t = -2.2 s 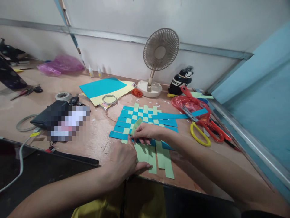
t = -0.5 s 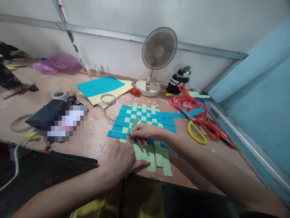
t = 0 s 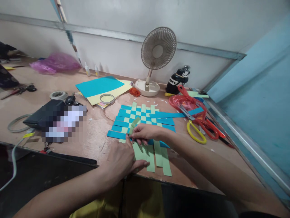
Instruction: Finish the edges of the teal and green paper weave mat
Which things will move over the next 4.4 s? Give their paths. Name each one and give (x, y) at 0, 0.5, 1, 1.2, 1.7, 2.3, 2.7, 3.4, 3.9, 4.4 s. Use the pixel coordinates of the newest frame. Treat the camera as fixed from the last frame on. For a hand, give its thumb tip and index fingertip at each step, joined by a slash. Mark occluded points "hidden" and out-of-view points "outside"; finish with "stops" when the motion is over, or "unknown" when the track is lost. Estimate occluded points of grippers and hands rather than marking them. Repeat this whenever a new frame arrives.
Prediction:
left hand: (147, 161)/(129, 142) (147, 160)/(128, 141) (141, 153)/(127, 136) (139, 149)/(128, 136) (131, 151)/(128, 140) (134, 155)/(126, 145) (133, 156)/(126, 144) (125, 146)/(127, 140) (119, 142)/(125, 137) (123, 140)/(126, 135)
right hand: (129, 137)/(134, 141) (130, 136)/(135, 141) (131, 137)/(135, 141) (131, 137)/(135, 141) (130, 137)/(134, 141) (126, 139)/(138, 141) (137, 137)/(137, 137) (138, 138)/(130, 133) (137, 139)/(130, 135) (133, 143)/(130, 139)

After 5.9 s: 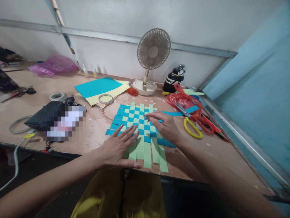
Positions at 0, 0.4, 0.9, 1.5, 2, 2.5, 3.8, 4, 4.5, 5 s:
long teal paper strip: (173, 114) (173, 114) (173, 114) (173, 114) (173, 114) (173, 114) (167, 112) (166, 111) (170, 112) (168, 110)
left hand: (136, 167)/(140, 134) (132, 167)/(139, 137) (123, 168)/(130, 136) (129, 172)/(135, 138) (131, 167)/(139, 137) (127, 131)/(130, 116) (132, 139)/(133, 122) stops
right hand: (150, 119)/(144, 118) (139, 152)/(136, 132) (142, 159)/(136, 135) (143, 161)/(134, 139) (163, 127)/(161, 116) (175, 118)/(172, 112) (163, 116)/(165, 113) (163, 117)/(164, 115) (186, 108)/(188, 109) (176, 114)/(172, 110)

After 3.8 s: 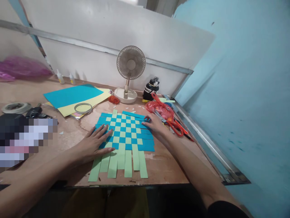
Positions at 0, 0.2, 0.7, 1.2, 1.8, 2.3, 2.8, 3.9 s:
teal and green woven paper mat: (123, 138) (123, 138) (123, 138) (123, 138) (123, 138) (123, 138) (123, 138) (121, 127)
long teal paper strip: (145, 118) (145, 118) (147, 119) (145, 116) (149, 86) (137, 99) (135, 104) (135, 104)
right hand: (143, 122)/(144, 120) (142, 123)/(144, 121) (161, 114)/(162, 115) (153, 120)/(150, 116) (160, 89)/(161, 88) (146, 116)/(147, 116) (142, 115)/(146, 119) (118, 139)/(119, 121)

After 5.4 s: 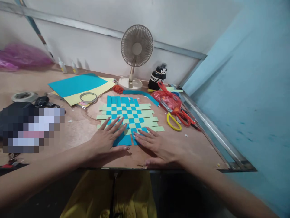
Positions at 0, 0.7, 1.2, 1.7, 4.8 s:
thin roll of double-sided tape: (88, 97) (88, 97) (88, 97) (88, 97) (91, 91)
left hand: (128, 148)/(127, 125) (127, 147)/(128, 127) (128, 147)/(129, 127) (121, 145)/(124, 125) (100, 90)/(97, 89)
right hand: (144, 164)/(134, 137) (143, 168)/(131, 141) (143, 169)/(132, 141) (159, 124)/(153, 114) unknown

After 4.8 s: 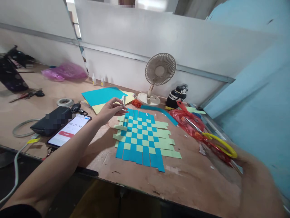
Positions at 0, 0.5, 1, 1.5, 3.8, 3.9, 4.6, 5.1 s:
scissors with yellow and red handles: hidden (194, 132) (174, 145) (170, 148) hidden (168, 147) (165, 146) (165, 145)
thin roll of double-sided tape: (117, 106) (122, 110) (127, 115) (128, 117) (128, 119) (121, 110) (109, 108) (109, 108)
left hand: (126, 106)/(123, 105) (130, 111)/(126, 111) (136, 116)/(134, 120) (135, 120)/(135, 123) (138, 122)/(135, 122) (129, 112)/(127, 112) (139, 108)/(139, 123) (142, 118)/(140, 126)

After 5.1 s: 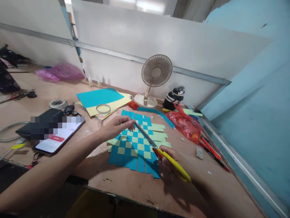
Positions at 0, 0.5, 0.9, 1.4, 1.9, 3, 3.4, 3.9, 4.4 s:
scissors with yellow and red handles: (159, 150) (184, 132) (190, 136) (190, 136) stops
small piece of white tape: (134, 122) (129, 119) (127, 115) (133, 118) (139, 126) (138, 129) (138, 129) (138, 131) (138, 132)
left hand: (135, 121)/(133, 129) (131, 119)/(125, 128) (129, 114)/(130, 124) (133, 119)/(137, 122) (137, 129)/(139, 128) (135, 133)/(139, 134) (136, 132)/(138, 133) (135, 134)/(138, 135) (136, 134)/(137, 136)
right hand: (159, 157)/(162, 159) (178, 133)/(182, 136) (186, 135)/(195, 139) (187, 134)/(194, 135) (143, 127)/(139, 125) (140, 134)/(137, 127) (142, 133)/(138, 129) (141, 135)/(137, 131) (139, 135)/(138, 134)

